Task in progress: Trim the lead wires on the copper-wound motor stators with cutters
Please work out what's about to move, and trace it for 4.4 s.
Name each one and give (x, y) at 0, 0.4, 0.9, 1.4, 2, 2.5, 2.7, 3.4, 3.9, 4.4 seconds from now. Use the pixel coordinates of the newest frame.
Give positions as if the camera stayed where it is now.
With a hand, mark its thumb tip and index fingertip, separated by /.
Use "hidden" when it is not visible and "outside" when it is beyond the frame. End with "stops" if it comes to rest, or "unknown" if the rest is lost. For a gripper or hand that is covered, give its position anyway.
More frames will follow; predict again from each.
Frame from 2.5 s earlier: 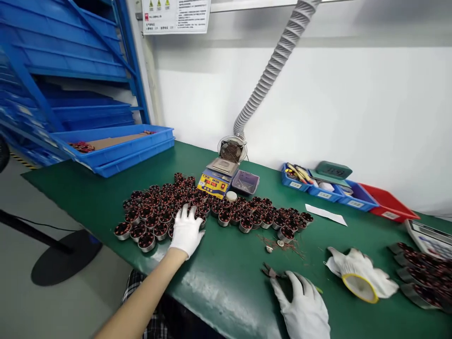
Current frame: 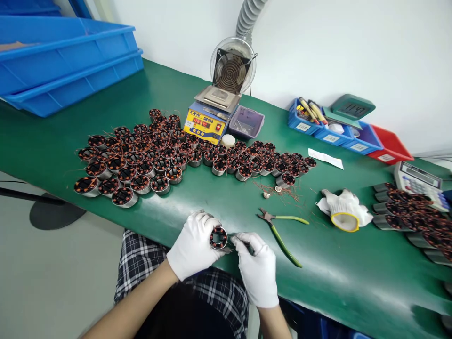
copper-wound motor stator: (218, 237) (218, 237) (217, 237) (221, 240) (225, 243) (226, 244) (226, 244) (223, 262) (228, 262) (218, 273)
left hand: (228, 243)/(219, 227) (227, 244)/(219, 228) (227, 248)/(219, 228) (260, 315)/(234, 227) (226, 246)/(230, 241) (229, 242)/(228, 245) (227, 247)/(230, 238) (226, 264)/(237, 241) (228, 268)/(242, 244) (225, 279)/(238, 267)
right hand: (235, 238)/(231, 242) (245, 239)/(241, 230) (242, 241)/(229, 236) (247, 258)/(236, 244) (232, 242)/(229, 253) (258, 242)/(255, 239) (236, 244)/(228, 243) (242, 253)/(242, 265) (247, 259)/(242, 253) (240, 258)/(237, 267)

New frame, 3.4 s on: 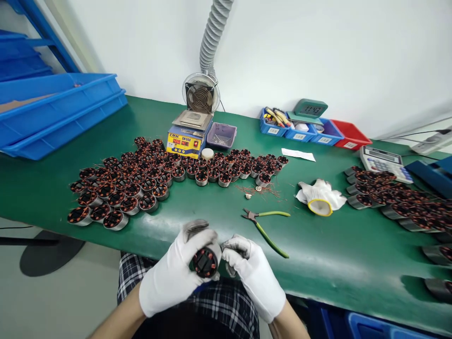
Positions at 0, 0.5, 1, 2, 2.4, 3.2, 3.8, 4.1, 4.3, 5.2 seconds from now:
green-handled cutters: (260, 220) (260, 220) (260, 220) (261, 221) (269, 233) (233, 271) (231, 270) (236, 261) (254, 265) (246, 221)
copper-wound motor stator: (206, 261) (210, 260) (202, 272) (203, 250) (211, 249) hidden hidden (200, 249) (200, 248) hidden
left hand: (209, 263)/(214, 239) (212, 267)/(219, 241) (209, 276)/(217, 261) (210, 258)/(215, 239) (215, 245)/(215, 251) (213, 245)/(216, 248) (213, 244)/(215, 248) (207, 249)/(208, 240) (190, 260)/(198, 255) (201, 183)/(201, 181)
right hand: (223, 250)/(223, 262) (226, 254)/(222, 250) (222, 255)/(220, 264) (262, 227)/(268, 213) (261, 239)/(266, 233) (228, 284)/(225, 285) (225, 273)/(224, 275) (232, 266)/(227, 268) (251, 281)/(240, 275) (247, 223)/(256, 216)

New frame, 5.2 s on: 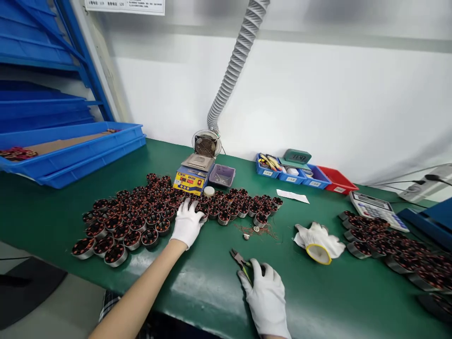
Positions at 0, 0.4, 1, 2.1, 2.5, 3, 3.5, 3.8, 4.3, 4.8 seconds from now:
green-handled cutters: (244, 266) (251, 253) stops
copper-wound motor stator: (200, 213) (209, 296) (210, 296) (210, 300) (208, 300) (208, 301) (216, 304) (217, 304) (217, 299) (210, 298)
left hand: (201, 221)/(201, 218) (203, 306)/(207, 267) (212, 313)/(213, 274) (215, 324)/(213, 288) (215, 315)/(213, 286) (213, 321)/(212, 285) (219, 312)/(224, 288) (219, 303)/(219, 306) (216, 308)/(218, 299) (214, 316)/(218, 286)
right hand: (245, 268)/(254, 261) (226, 278)/(225, 269) (263, 272)/(261, 271) (230, 277)/(227, 285) (228, 296)/(219, 280) (265, 294)/(252, 284) (227, 313)/(218, 294) (234, 294)/(235, 308) (226, 305)/(220, 305) (230, 297)/(222, 304)

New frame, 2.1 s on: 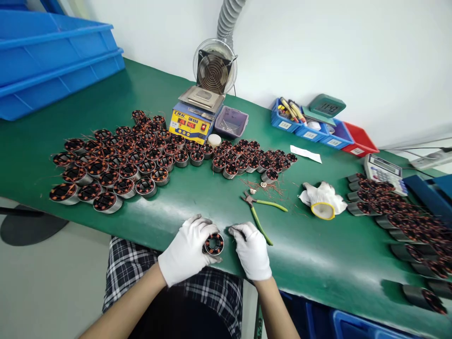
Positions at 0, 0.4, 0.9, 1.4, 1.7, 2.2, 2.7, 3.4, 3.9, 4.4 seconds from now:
copper-wound motor stator: (213, 243) (213, 244) (213, 245) (222, 248) (225, 249) (227, 247) (224, 252) (232, 266) (212, 267) (205, 238)
left hand: (217, 260)/(217, 234) (219, 255)/(217, 233) (216, 258)/(216, 233) (223, 253)/(229, 236) (224, 248)/(223, 249) (220, 251)/(223, 244) (220, 259)/(224, 235) (211, 251)/(224, 228) (212, 265)/(223, 247) (204, 250)/(212, 229)
right hand: (235, 226)/(230, 232) (234, 244)/(225, 230) (269, 242)/(256, 233) (229, 253)/(221, 238) (239, 240)/(238, 251) (232, 251)/(225, 249) (239, 247)/(229, 252) (238, 246)/(232, 254) (234, 245)/(225, 252) (223, 235)/(217, 239)

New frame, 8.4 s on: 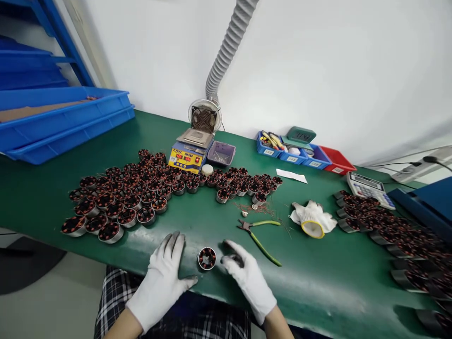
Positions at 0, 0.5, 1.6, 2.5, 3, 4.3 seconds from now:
copper-wound motor stator: (207, 258) (209, 262) (209, 264) (206, 263) (208, 263) (215, 267)
left hand: (190, 270)/(189, 238) (210, 274)/(211, 242) (215, 275)/(211, 253) (207, 267)/(210, 253) (214, 274)/(210, 252) (229, 290)/(223, 242)
right hand: (224, 252)/(224, 239) (224, 240)/(225, 243) (235, 238)/(235, 240) (224, 267)/(214, 266) (237, 255)/(229, 252) (221, 277)/(214, 251)

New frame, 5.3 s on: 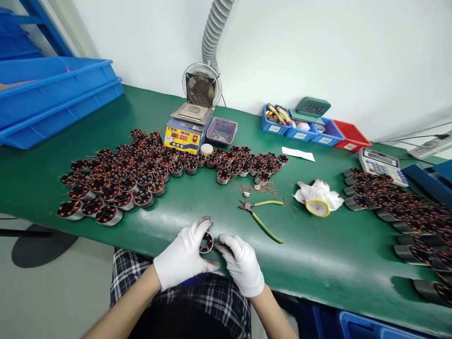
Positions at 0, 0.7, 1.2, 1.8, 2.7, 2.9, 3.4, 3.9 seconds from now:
green-handled cutters: (255, 210) (255, 210) (255, 210) (255, 210) (255, 209) (255, 212) (259, 226) (240, 271)
copper-wound motor stator: (205, 242) (205, 261) (205, 255) (203, 247) (209, 243) (210, 244) (210, 244) hidden
left hand: (210, 254)/(213, 230) (204, 267)/(219, 253) (209, 262)/(216, 248) (194, 251)/(214, 241) (211, 244)/(214, 247) stops
right hand: (221, 243)/(216, 238) (224, 247)/(223, 257) (224, 249)/(218, 250) (212, 243)/(217, 252) (254, 216)/(266, 199) (249, 216)/(262, 203) (252, 227)/(261, 218) (237, 280)/(230, 273)

